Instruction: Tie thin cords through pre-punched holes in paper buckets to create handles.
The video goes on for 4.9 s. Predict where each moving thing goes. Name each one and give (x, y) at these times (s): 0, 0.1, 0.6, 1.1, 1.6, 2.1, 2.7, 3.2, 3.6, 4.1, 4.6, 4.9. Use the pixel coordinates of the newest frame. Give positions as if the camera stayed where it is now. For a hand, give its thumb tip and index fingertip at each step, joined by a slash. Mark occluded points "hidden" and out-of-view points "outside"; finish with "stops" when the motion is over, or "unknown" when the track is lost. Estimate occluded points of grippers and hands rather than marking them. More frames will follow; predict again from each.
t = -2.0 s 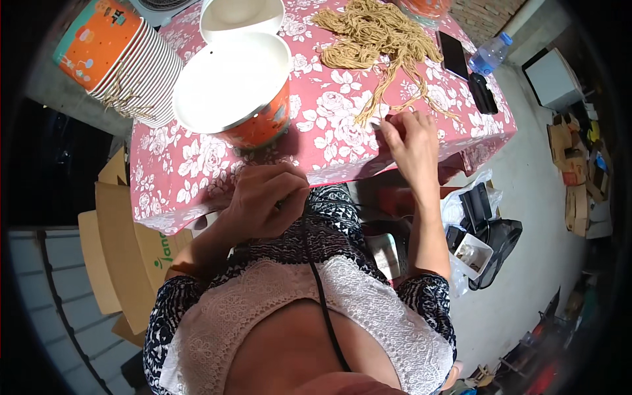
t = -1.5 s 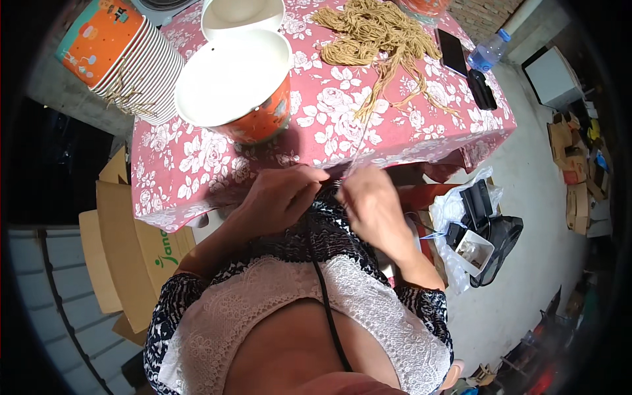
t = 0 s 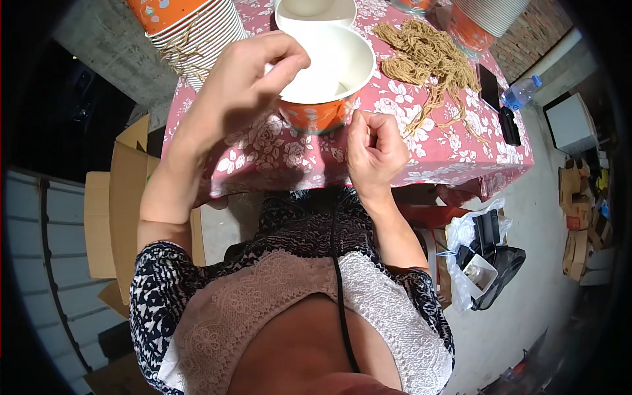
orange paper bucket with white interior: (318, 79) (318, 79) (318, 79) (318, 79) (318, 79) (318, 79) (318, 79) (313, 76) (315, 79) (307, 85) stops
thin tan cord: (352, 110) (350, 108) (344, 105) (347, 108) (352, 111) (350, 107) (345, 102) (344, 103) (345, 106) (346, 98) (353, 109) (371, 79)
left hand: (296, 58)/(293, 61) (303, 61)/(304, 64) (333, 95)/(343, 88) (327, 89)/(342, 76) (357, 127)/(343, 108) (340, 69)/(329, 72) (332, 93)/(339, 91) (337, 101)/(343, 98) (336, 102)/(330, 103) (326, 42)/(321, 63) (352, 73)/(365, 71) (360, 89)/(368, 88)
right hand: (355, 117)/(360, 126) (351, 117)/(357, 124) (346, 113)/(354, 119) (349, 114)/(354, 114) (353, 119)/(355, 119) (354, 114)/(351, 116) (345, 109)/(348, 114) (344, 108)/(347, 112) (344, 110)/(348, 113) (356, 130)/(360, 127) (365, 135)/(365, 127) (383, 84)/(381, 76)

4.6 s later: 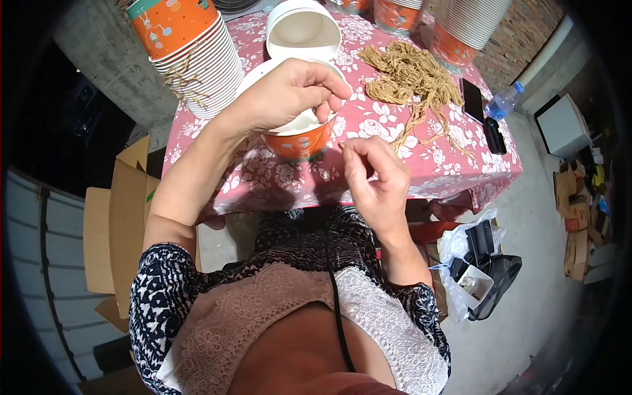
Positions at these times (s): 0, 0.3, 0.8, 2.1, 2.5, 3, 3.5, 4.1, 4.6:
orange paper bucket with white interior: (296, 111) (294, 111) (284, 110) (278, 105) (283, 102) (288, 103) (291, 105) stops
thin tan cord: (336, 131) (351, 104) (356, 97) (348, 120) (343, 129) (348, 126) (338, 124) stops
left hand: (334, 99)/(346, 96) (342, 113)/(350, 112) (350, 105)/(346, 108) (317, 122)/(330, 113) (331, 135)/(340, 123) (331, 128)/(331, 122) (327, 123)/(324, 118) (330, 116)/(329, 116) (334, 116)/(334, 114)
right hand: (347, 154)/(347, 147) (361, 108)/(360, 99) (361, 116)/(360, 93) (339, 133)/(339, 132) (344, 128)/(339, 132) (366, 126)/(363, 118) (345, 117)/(340, 121) (341, 124)/(342, 125) (344, 125)/(342, 125)

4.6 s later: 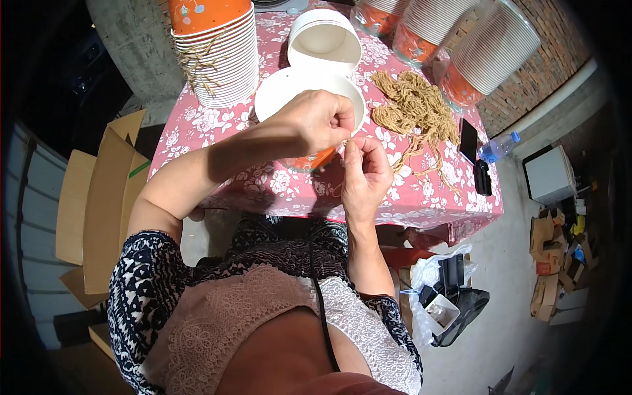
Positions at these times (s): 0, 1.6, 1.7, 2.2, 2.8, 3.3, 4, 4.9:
orange paper bucket with white interior: (310, 118) (312, 119) (312, 119) (314, 117) (317, 112) (322, 111) (320, 110) (309, 135)
thin tan cord: (349, 140) (351, 140) (351, 140) (360, 151) (363, 153) (365, 153) (368, 166) (401, 87)
left hand: (342, 135)/(342, 132) (345, 136)/(344, 141) (345, 136)/(344, 141) (340, 149)/(346, 136) (336, 138)/(335, 134) (334, 137)/(332, 133) (259, 97)/(284, 87) (340, 72)/(348, 69)
right hand: (350, 145)/(348, 144) (348, 145)/(356, 143) (349, 145)/(356, 144) (365, 155)/(369, 158) (365, 158)/(366, 163) (372, 155)/(371, 159) (389, 184)/(381, 184) (443, 93)/(426, 89)

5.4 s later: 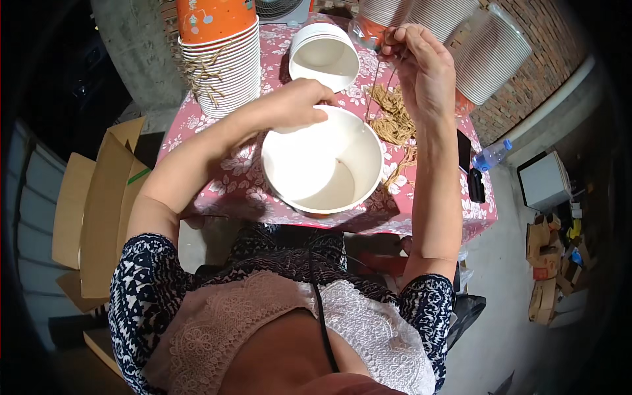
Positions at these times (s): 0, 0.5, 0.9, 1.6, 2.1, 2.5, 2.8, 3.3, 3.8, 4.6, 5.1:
orange paper bucket with white interior: (322, 161) (343, 134) (341, 135) (337, 131) (328, 126) stops
thin tan cord: (378, 63) (370, 62) (375, 57) (385, 74) (394, 119) (384, 117) (385, 131) (373, 134) (372, 136) (361, 143) (361, 141)
left hand: (321, 114)/(331, 104) (308, 92)/(311, 83) (335, 84)/(336, 83) (319, 87)/(310, 86) (323, 84)/(325, 71) (365, 183)/(355, 187) (342, 182)/(340, 193) (342, 192)/(336, 198) (326, 169)/(325, 179) (313, 163)/(318, 171) (312, 163)/(316, 172)
right hand: (411, 29)/(396, 35) (399, 46)/(385, 54) (403, 44)/(387, 52) (437, 72)/(426, 77) (425, 125)/(417, 129) (413, 128)/(407, 131) (404, 142)/(399, 134) (351, 193)/(350, 185) (355, 178)/(359, 179) (351, 169)/(355, 171) (344, 169)/(348, 170)

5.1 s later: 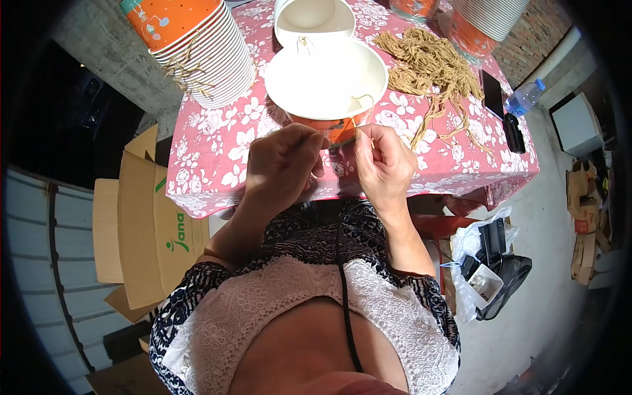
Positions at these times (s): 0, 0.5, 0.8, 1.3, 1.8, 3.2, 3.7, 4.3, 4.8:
orange paper bucket with white interior: (326, 88) (326, 88) (328, 89) (328, 88) (331, 94) (341, 96) stops
thin tan cord: (370, 100) (372, 100) (371, 101) (371, 98) (380, 96) (384, 113) (374, 116) (375, 111) (376, 110)
left hand: (317, 137)/(324, 145) (309, 84)/(312, 89) (345, 98)/(343, 94) (341, 104)/(327, 108) (354, 81)/(346, 93) (373, 103)/(369, 103) (370, 109)/(369, 105) stops
right hand: (359, 135)/(363, 135) (359, 127)/(364, 128) (354, 127)/(361, 127) (360, 129)/(366, 123) (373, 131)/(376, 127) (391, 128)/(395, 125) (383, 115)/(390, 116) (382, 118)/(388, 118) (378, 117)/(384, 119)

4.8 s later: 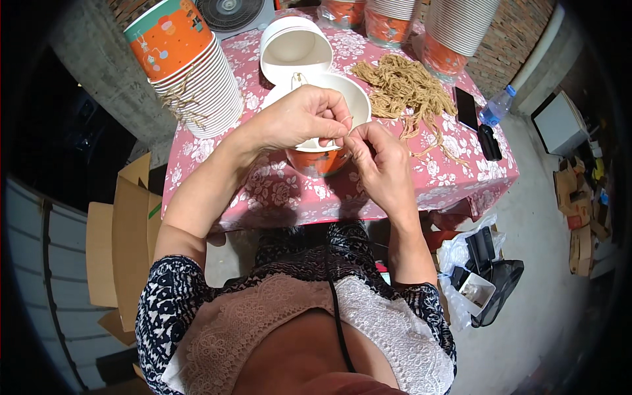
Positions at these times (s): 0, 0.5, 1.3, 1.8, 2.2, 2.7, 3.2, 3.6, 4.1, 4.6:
thin tan cord: (348, 134) (349, 127) (347, 125) (345, 136) (344, 138) (341, 140) (342, 140) (341, 137) (340, 139) (315, 133)
left hand: (345, 134)/(346, 130) (344, 136)/(346, 133) (346, 133)/(348, 131) (330, 146)/(321, 137) (334, 169)/(333, 160) (335, 172)/(337, 154) (331, 158)/(331, 156) (324, 143)/(322, 145) (326, 144)/(323, 147) (316, 155)/(313, 157)
right hand: (350, 141)/(356, 142) (350, 137)/(356, 141) (342, 144)/(348, 153) (348, 140)/(345, 155) (350, 144)/(343, 158) (351, 144)/(344, 161) (350, 144)/(343, 153) (349, 143)/(348, 147) (346, 142)/(348, 153) (348, 130)/(343, 109)

